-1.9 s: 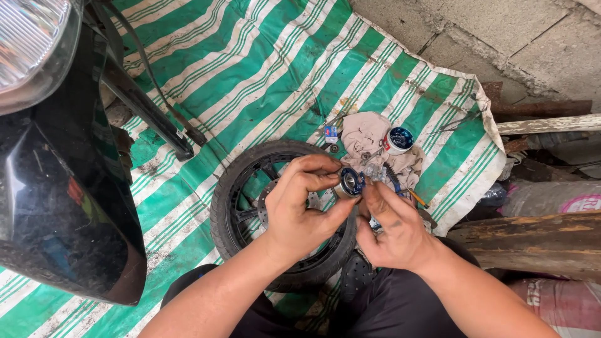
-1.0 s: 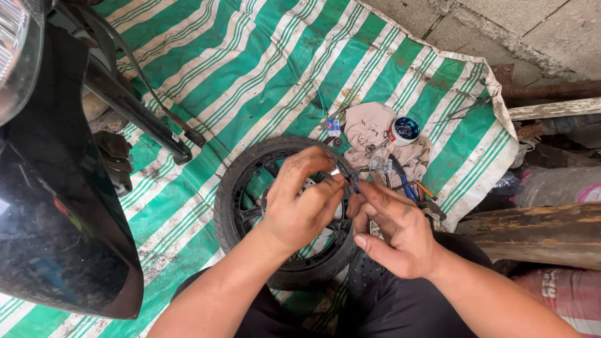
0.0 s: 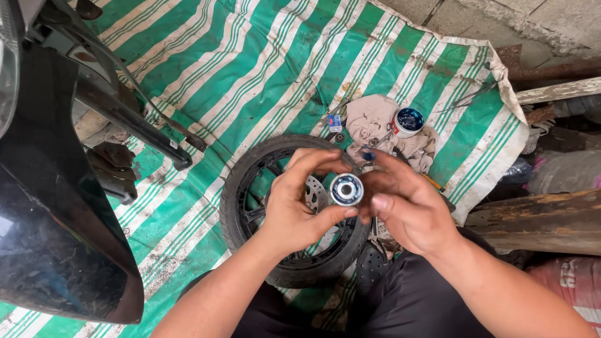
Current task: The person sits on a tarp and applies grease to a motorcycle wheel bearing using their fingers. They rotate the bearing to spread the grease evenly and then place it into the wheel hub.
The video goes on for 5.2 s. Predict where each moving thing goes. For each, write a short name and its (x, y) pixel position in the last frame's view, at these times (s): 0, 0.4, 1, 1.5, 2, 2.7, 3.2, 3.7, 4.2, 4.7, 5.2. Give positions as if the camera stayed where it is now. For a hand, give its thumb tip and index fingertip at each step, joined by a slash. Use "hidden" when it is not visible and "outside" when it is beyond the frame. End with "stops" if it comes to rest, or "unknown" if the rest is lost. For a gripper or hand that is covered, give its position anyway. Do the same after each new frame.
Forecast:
steel wheel bearing: (347, 190) (345, 187) (357, 207) (357, 201) (362, 211) (351, 189) (338, 174) (316, 171) (282, 160) (280, 161) (298, 159)
left hand: (360, 209)/(338, 151) (352, 207)/(341, 153) (349, 234)/(353, 166) (348, 225)/(350, 166) (353, 228)/(355, 168) (358, 208)/(338, 173) (341, 183)/(327, 181) (319, 185)/(303, 149) (286, 175)/(272, 144) (286, 175)/(275, 145) (306, 180)/(288, 138)
right hand: (379, 205)/(372, 152) (371, 209)/(372, 171) (373, 207)/(356, 194) (397, 197)/(366, 201) (394, 211)/(381, 204) (373, 213)/(359, 188) (357, 234)/(348, 191) (431, 126)/(422, 104) (412, 142)/(405, 137) (413, 146)/(411, 150) (409, 122)/(399, 103)

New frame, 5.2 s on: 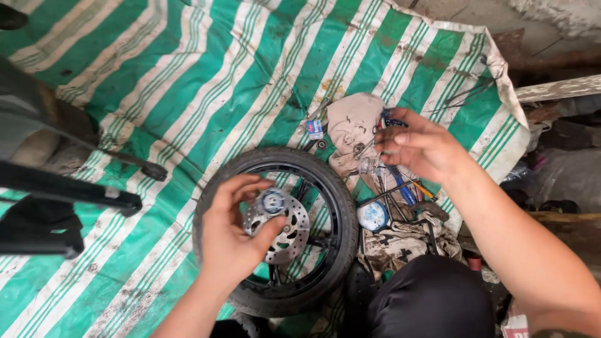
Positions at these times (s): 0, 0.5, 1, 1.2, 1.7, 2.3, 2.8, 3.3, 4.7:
steel wheel bearing: (272, 202) (344, 270) (339, 266) (333, 266) (314, 263) (320, 269) (322, 259) (337, 270) (323, 291)
left hand: (284, 225)/(259, 179) (346, 291)/(329, 233) (335, 275)/(341, 247) (329, 278)/(342, 244) (305, 296)/(300, 211) (317, 302)/(301, 221) (324, 292)/(299, 212) (335, 301)/(316, 215) (338, 284)/(286, 270)
right hand: (403, 140)/(391, 117) (373, 276)/(330, 213) (360, 255)/(331, 200) (353, 254)/(332, 201) outside/(359, 288) (367, 307)/(348, 286) (371, 277)/(346, 275) (375, 289)/(367, 270) (365, 301)/(355, 269)

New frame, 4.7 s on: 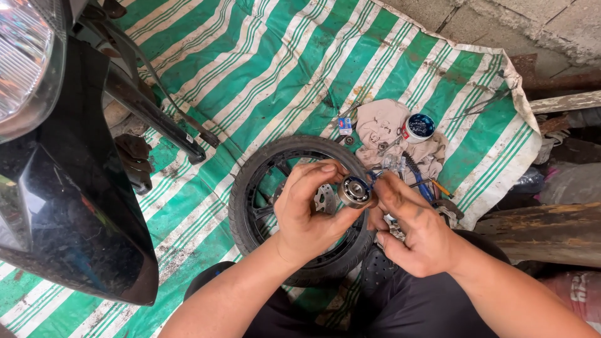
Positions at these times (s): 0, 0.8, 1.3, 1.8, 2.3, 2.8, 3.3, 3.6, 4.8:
steel wheel bearing: (354, 192) (347, 186) (358, 191) (359, 191) (360, 193) (361, 193) (361, 196) (351, 189) (309, 161)
left hand: (364, 195)/(330, 165) (355, 191)/(323, 168) (364, 193)/(344, 171) (357, 189)/(348, 172) (356, 188)/(355, 178) (359, 190)/(356, 179) (363, 195)/(355, 181) (360, 197)/(327, 167) (315, 173)/(293, 153)
right hand: (380, 232)/(378, 183) (401, 247)/(387, 184) (404, 242)/(379, 179) (397, 231)/(382, 187) (390, 214)/(371, 192) (391, 211)/(371, 195) (394, 205)/(380, 188) (384, 213)/(372, 182) (441, 142)/(435, 123)

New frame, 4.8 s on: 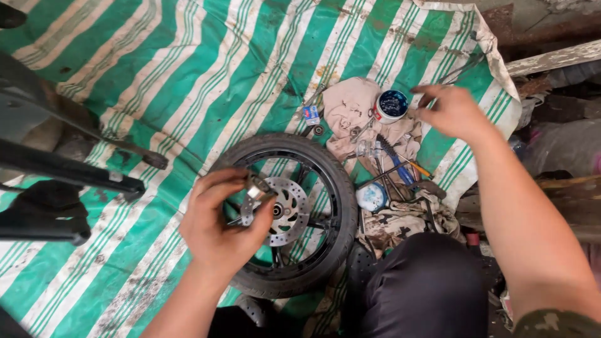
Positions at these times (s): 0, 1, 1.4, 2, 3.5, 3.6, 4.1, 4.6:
steel wheel bearing: (260, 188) (255, 189) (283, 194) (335, 243) (347, 255) (349, 254) (342, 244) (341, 250)
left hand: (272, 198)/(237, 185) (262, 210)/(242, 180) (266, 201)/(280, 172) (307, 235)/(332, 213) (319, 244)/(339, 227) (321, 245)/(341, 228) (318, 247)/(327, 220) (318, 258)/(335, 225)
right hand: (420, 118)/(413, 96) (408, 123)/(402, 113) (426, 144)/(393, 109) (415, 304)/(352, 228) (379, 268)/(363, 245) (377, 270)/(356, 251) (375, 269)/(359, 252) (379, 271)/(360, 229)

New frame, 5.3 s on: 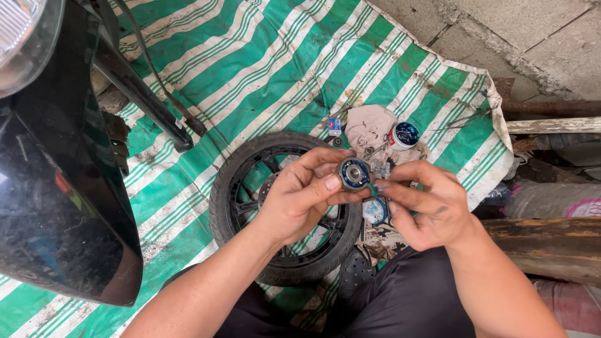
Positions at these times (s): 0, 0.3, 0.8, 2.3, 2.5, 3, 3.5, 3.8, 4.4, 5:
steel wheel bearing: (354, 174) (363, 189) (353, 178) (343, 175) (338, 171) (349, 187) (342, 161) (328, 144) (318, 167) (332, 171)
left hand: (337, 179)/(350, 155) (346, 194)/(359, 166) (346, 198)/(338, 163) (352, 187)/(333, 184) (344, 176)/(331, 182) (348, 198)/(341, 202) (353, 161)/(343, 182) (334, 152)/(320, 146) (301, 178)/(318, 149) (321, 174)/(331, 159)
right hand: (391, 202)/(379, 189) (387, 208)/(377, 181) (375, 207)/(367, 180) (359, 216)/(353, 171) (359, 211)/(346, 180) (360, 217)/(355, 175) (356, 220)/(356, 161) (379, 222)/(380, 155) (525, 159)/(536, 122) (406, 246)/(418, 229)

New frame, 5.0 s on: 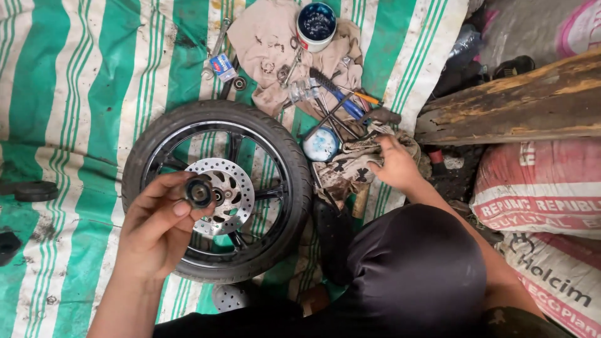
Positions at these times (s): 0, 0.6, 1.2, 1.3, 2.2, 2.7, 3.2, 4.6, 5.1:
steel wheel bearing: (198, 192) (212, 225) (209, 288) (207, 286) (176, 334) (181, 310) (196, 274) (237, 284) (261, 230)
left hand: (182, 209)/(186, 176) (186, 243)/(210, 199) (202, 311)/(204, 259) (208, 313)/(197, 261) (185, 335)/(177, 319) (200, 326)/(171, 285) (205, 280)/(178, 221) (255, 303)/(222, 294) (250, 328)/(195, 286)
right hand: (372, 164)/(378, 137) (332, 264)/(299, 248) outside outside outside outside/(254, 309) (253, 300)/(260, 255) (246, 272)/(251, 217) (261, 238)/(274, 190)

